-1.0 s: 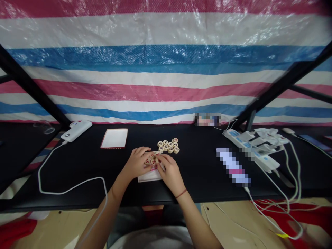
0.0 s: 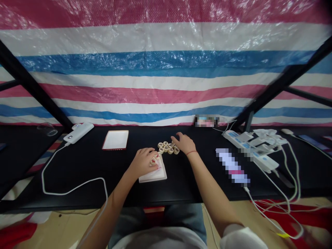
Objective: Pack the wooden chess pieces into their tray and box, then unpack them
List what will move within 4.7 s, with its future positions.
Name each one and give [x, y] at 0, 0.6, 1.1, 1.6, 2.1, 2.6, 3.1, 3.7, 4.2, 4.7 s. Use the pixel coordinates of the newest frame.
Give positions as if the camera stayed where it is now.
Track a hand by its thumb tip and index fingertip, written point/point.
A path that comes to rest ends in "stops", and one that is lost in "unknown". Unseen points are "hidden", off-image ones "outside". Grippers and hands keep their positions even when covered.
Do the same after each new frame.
round wooden chess piece, red character: hidden [174, 137] [162, 154] [167, 159] [163, 160] [157, 158] [156, 159] [157, 156] stops
round wooden chess piece, black character: [161, 145] [161, 145] [161, 145] [161, 145] [161, 145] [161, 145] [161, 145] [158, 147] [154, 150] [148, 160]
left hand: [156, 165]/[158, 154] [159, 158]/[161, 148] [158, 160]/[160, 157] [161, 164]/[159, 164] [157, 164]/[155, 158] [153, 164]/[155, 160] [152, 166]/[153, 151] [146, 167]/[150, 150] [149, 166]/[149, 151] [145, 167]/[147, 161]
right hand: [173, 138]/[176, 137] [171, 139]/[172, 139] [161, 155]/[162, 154] [165, 160]/[166, 159] [162, 163]/[161, 161] [161, 163]/[158, 164] [159, 162]/[159, 160] [159, 146]/[158, 145] [154, 150]/[154, 147] [149, 164]/[149, 160]

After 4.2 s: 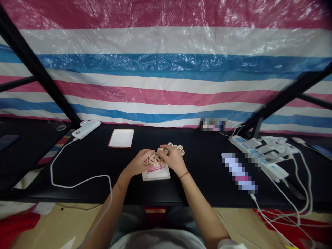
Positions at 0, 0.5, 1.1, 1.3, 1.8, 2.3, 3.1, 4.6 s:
white square chess tray: [156, 167] [156, 167] [156, 167] [156, 167] [156, 167] [156, 164] [159, 157] [158, 154]
round wooden chess piece, black character: [160, 150] [154, 160] [159, 166] [156, 168] [147, 167] [151, 156] stops
round wooden chess piece, black character: [171, 145] [171, 145] [171, 145] [171, 145] [171, 145] [171, 144] hidden [164, 139]
left hand: [153, 166]/[154, 151] [150, 167]/[152, 161] [145, 173]/[147, 173] [145, 172]/[148, 171] [141, 168]/[144, 166] [149, 177]/[148, 172] [154, 168]/[151, 168] [155, 157]/[155, 158]
right hand: [160, 150]/[159, 147] [155, 163]/[155, 159] [157, 169]/[156, 164] [156, 172]/[152, 167] [149, 171]/[146, 171] [168, 145]/[168, 143] [171, 146]/[171, 142] [163, 138]/[163, 136]

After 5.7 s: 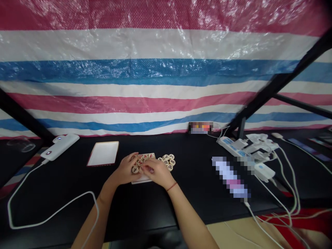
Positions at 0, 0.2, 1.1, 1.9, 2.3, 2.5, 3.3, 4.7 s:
round wooden chess piece, black character: [166, 158] [166, 157] [165, 152] [148, 158] [149, 156] [162, 152] [150, 169] [148, 169]
left hand: [141, 173]/[142, 156] [144, 172]/[144, 155] [143, 173]/[145, 158] [144, 165]/[146, 154] [142, 162]/[143, 158] [142, 164]/[141, 165] [144, 172]/[146, 168] [143, 174]/[145, 159]
right hand: [145, 167]/[144, 169] [164, 154]/[162, 153] [165, 157]/[163, 154] [146, 159]/[147, 155] [147, 159]/[148, 155] [158, 153]/[159, 150] [152, 171]/[147, 168] [169, 155]/[171, 152]

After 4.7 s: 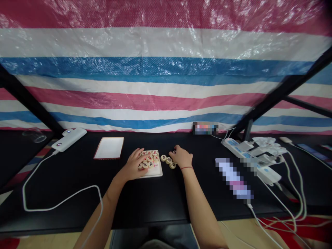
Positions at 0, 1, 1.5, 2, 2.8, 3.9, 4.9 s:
round wooden chess piece, black character: [174, 152] [162, 154] [168, 147] [165, 147] [160, 158] [156, 164] [156, 164]
round wooden chess piece, black character: [163, 158] [163, 158] [163, 158] [163, 158] hidden [163, 158] [154, 161]
left hand: [146, 169]/[149, 155] [160, 158]/[160, 152] [154, 158]/[155, 157] [159, 166]/[159, 166] [148, 156]/[150, 156] [143, 153]/[145, 153] [149, 165]/[152, 159]
right hand: [172, 152]/[175, 150] [160, 148]/[158, 151] [170, 144]/[169, 143] [169, 145]/[167, 146] [162, 160]/[158, 156] [165, 164]/[159, 157] [152, 164]/[153, 158]

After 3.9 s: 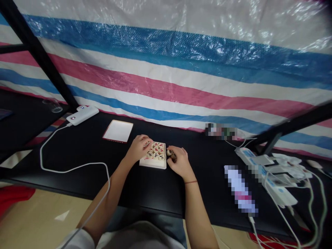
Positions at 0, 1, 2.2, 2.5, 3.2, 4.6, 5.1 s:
round wooden chess piece, black character: [169, 152] [160, 153] [147, 160] [143, 161] [143, 161] hidden hidden
round wooden chess piece, black character: [175, 156] [175, 156] [175, 156] [175, 156] [173, 157] [172, 155] [152, 163]
left hand: [150, 144]/[152, 143] [155, 156]/[159, 151] [143, 167]/[145, 157] [141, 166]/[144, 157] [148, 159]/[150, 155] [151, 163]/[152, 161] [150, 166]/[149, 159]
right hand: [171, 159]/[166, 151] [159, 156]/[160, 150] [144, 165]/[146, 161] [143, 165]/[143, 165] [174, 160]/[169, 157] [172, 156]/[170, 154] [150, 166]/[153, 162]

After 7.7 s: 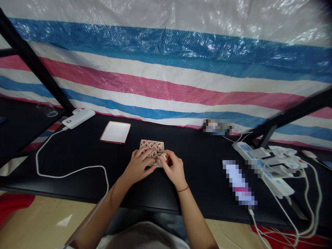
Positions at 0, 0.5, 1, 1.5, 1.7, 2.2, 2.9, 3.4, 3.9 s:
round wooden chess piece, black character: [164, 157] [157, 163] [153, 162] [154, 162] [154, 162] [154, 161] hidden hidden [154, 162]
round wooden chess piece, black character: [178, 161] [178, 161] [177, 161] [169, 162] [169, 162] [171, 156] [177, 153] [175, 154] [165, 161]
left hand: [154, 165]/[156, 161] [151, 164]/[154, 157] [152, 165]/[156, 160] [164, 165]/[167, 156] [164, 164]/[167, 158] [159, 160]/[160, 158] [160, 163]/[159, 164] [161, 165]/[160, 166] [155, 165]/[155, 161]
right hand: [161, 157]/[162, 153] [153, 164]/[154, 162] [175, 163]/[172, 157] [164, 162]/[163, 158] [163, 163]/[162, 158] [169, 155]/[168, 157] [176, 152]/[176, 151] [174, 154]/[175, 152] [161, 165]/[164, 163]

